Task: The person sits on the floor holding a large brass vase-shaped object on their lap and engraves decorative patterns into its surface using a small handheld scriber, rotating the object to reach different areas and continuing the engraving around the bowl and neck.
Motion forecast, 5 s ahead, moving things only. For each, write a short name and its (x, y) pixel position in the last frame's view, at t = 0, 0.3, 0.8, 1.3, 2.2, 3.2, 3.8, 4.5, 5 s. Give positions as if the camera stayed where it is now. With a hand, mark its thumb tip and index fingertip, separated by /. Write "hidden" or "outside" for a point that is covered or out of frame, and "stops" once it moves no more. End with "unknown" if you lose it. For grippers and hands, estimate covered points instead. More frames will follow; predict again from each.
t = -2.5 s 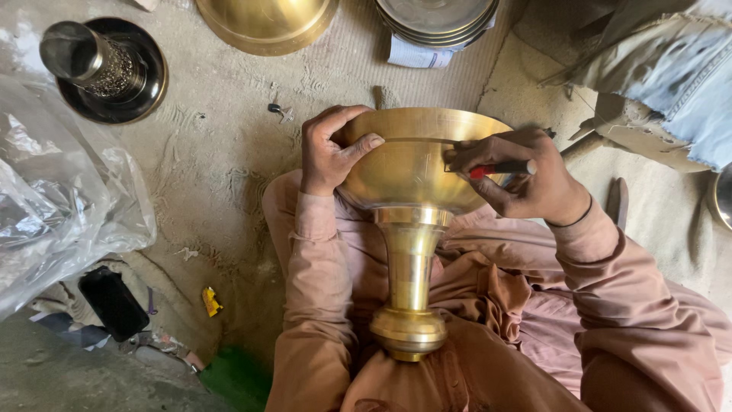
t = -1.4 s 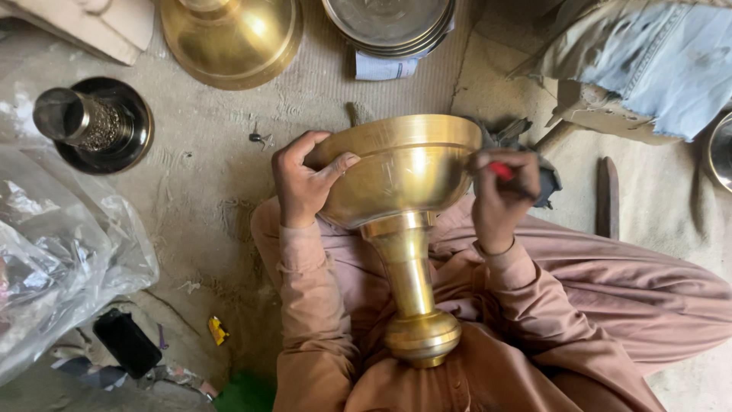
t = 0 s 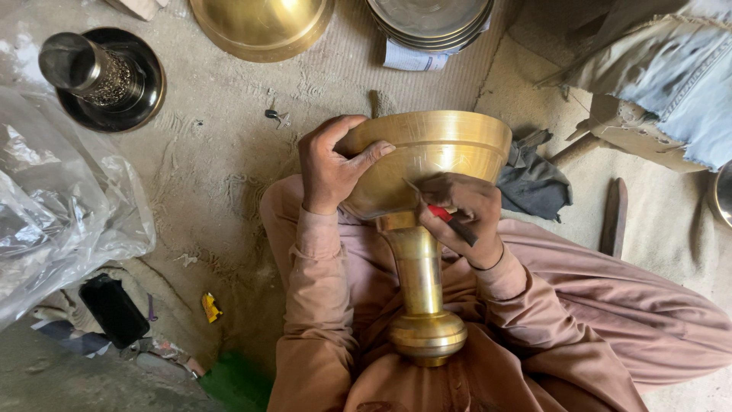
large brass vase: (416, 206) (417, 207) (410, 206) (409, 207) (411, 208) (414, 202) (432, 212) stops
scriber with red grip: (443, 215) (466, 198) (471, 173) (466, 155) (472, 164) (552, 142) (512, 191) (466, 208) (460, 215)
left hand: (392, 145)/(368, 122) (391, 144)/(369, 123) (391, 144)/(364, 119) (391, 143)/(364, 120) (390, 145)/(366, 123) (328, 166)/(331, 160) (397, 150)/(370, 141) stops
right hand: (420, 208)/(433, 206) (446, 185)/(452, 183) (446, 174)/(442, 162) (436, 168)/(443, 150) (450, 175)/(451, 164) (531, 133)/(539, 133) (485, 172)/(494, 178) (442, 186)/(454, 197) (433, 196)/(450, 206)

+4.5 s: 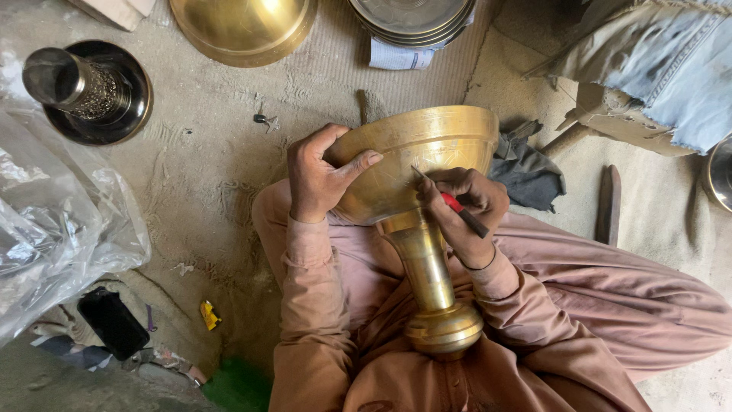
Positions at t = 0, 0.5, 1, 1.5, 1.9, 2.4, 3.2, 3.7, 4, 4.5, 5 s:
scriber with red grip: (453, 204) (447, 211) (477, 193) (467, 166) (468, 153) (468, 155) (476, 160) (480, 163) (486, 164) (458, 261) (487, 230)
left hand: (381, 154)/(357, 142) (381, 153)/(354, 141) (380, 154)/(354, 134) (377, 153)/(349, 131) (379, 153)/(350, 131) (378, 155)/(350, 133) (378, 155)/(350, 133) (378, 156)/(352, 135) (379, 153)/(355, 135) (311, 173)/(309, 176) (383, 143)/(362, 150)
right hand: (428, 183)/(441, 194) (419, 194)/(437, 203) (450, 182)/(452, 175) (440, 170)/(443, 157) (443, 164)/(445, 156) (444, 168)/(448, 157) (446, 170)/(448, 161) (459, 173)/(458, 164) (464, 176)/(463, 170) (426, 269)/(436, 263) (455, 215)/(469, 216)

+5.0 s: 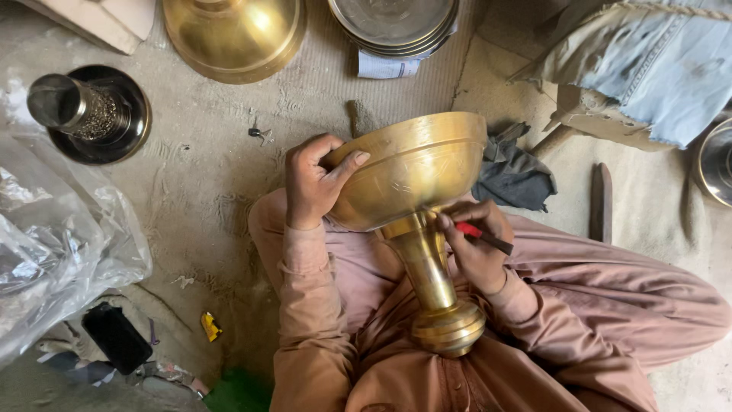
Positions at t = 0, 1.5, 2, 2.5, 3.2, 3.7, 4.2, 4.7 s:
large brass vase: (413, 209) (411, 209) (396, 207) (387, 210) (393, 211) (394, 211) (397, 207) (414, 208)
scriber with red grip: (472, 231) (443, 215) (466, 190) (443, 170) (449, 164) (463, 174) (489, 226) (465, 218)
left hand: (367, 151)/(348, 159) (360, 154)/(342, 158) (344, 137)/(329, 128) (348, 142)/(332, 135) (347, 142)/(333, 134) (348, 144)/(334, 136) (297, 179)/(301, 178) (369, 154)/(350, 153)
right hand: (442, 218)/(455, 218) (415, 200)/(441, 210) (440, 190)/(440, 182) (422, 174)/(419, 161) (433, 174)/(430, 164) (441, 180)/(440, 172) (460, 223)/(469, 220) (445, 206)/(457, 204)

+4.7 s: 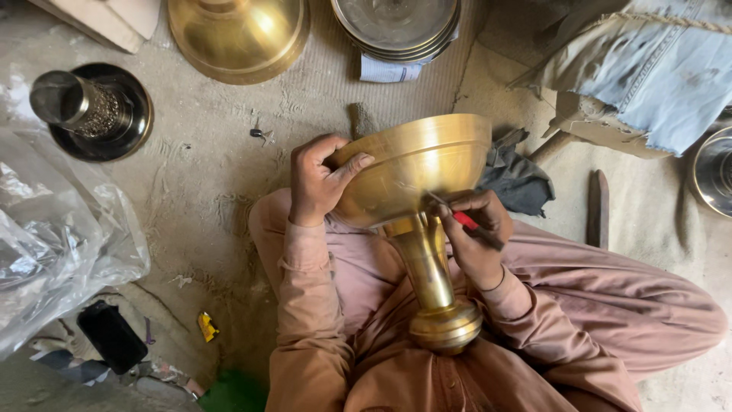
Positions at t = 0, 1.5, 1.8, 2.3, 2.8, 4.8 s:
large brass vase: (415, 209) (414, 211) (405, 204) (394, 210) (394, 210) (409, 206)
scriber with red grip: (465, 220) (446, 217) (470, 194) (454, 177) (452, 165) hidden
left hand: (371, 155)/(352, 154) (364, 158)/(347, 156) (357, 143)/(339, 130) (353, 146)/(337, 134) (355, 147)/(339, 135) (340, 162)/(318, 170)
right hand: (445, 207)/(457, 206) (420, 208)/(435, 213) (443, 183)/(450, 181) (427, 180)/(428, 168) (431, 175)/(438, 162) unknown

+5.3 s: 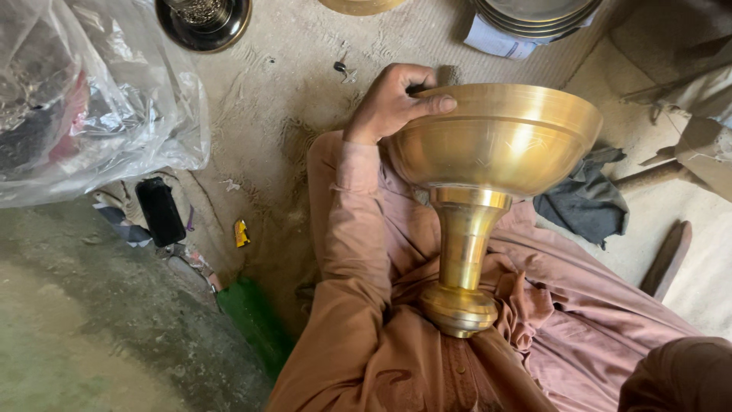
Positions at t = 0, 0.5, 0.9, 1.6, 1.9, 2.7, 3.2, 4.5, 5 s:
scriber with red grip: hidden hidden (538, 204) (514, 190) (508, 190) (531, 188) (534, 163) (554, 160) (569, 179)
left hand: (452, 108)/(427, 109) (446, 106)/(418, 107) (445, 106)/(414, 105) (447, 105)/(405, 110) (449, 105)/(410, 111) (449, 106)/(406, 110) (449, 107)/(408, 113) (451, 106)/(410, 110) (441, 94)/(402, 105)

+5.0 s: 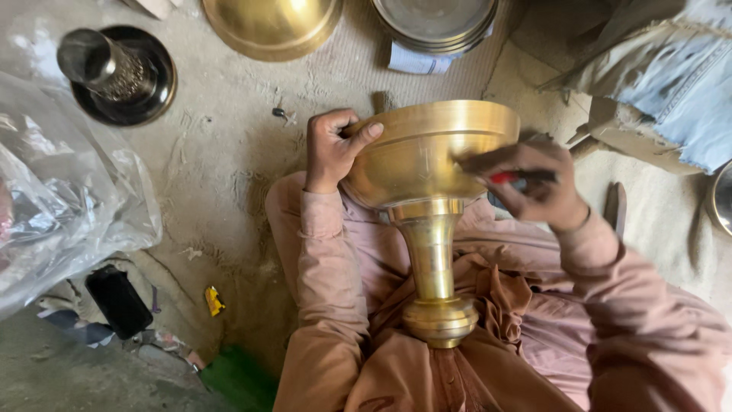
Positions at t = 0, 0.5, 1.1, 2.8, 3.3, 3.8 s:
large brass vase: (428, 197) (430, 165) (472, 179) (412, 137) (447, 146) (450, 154)
scriber with red grip: (512, 176) (542, 270) (619, 236) hidden hidden hidden
left hand: (380, 123)/(347, 141) (348, 82)/(335, 115) (394, 147)/(390, 173) (374, 228)/(397, 211) (464, 248)/(471, 244) (470, 263)/(471, 249)
right hand: (487, 179)/(487, 174) (514, 256)/(527, 256) (603, 219)/(601, 218) unknown

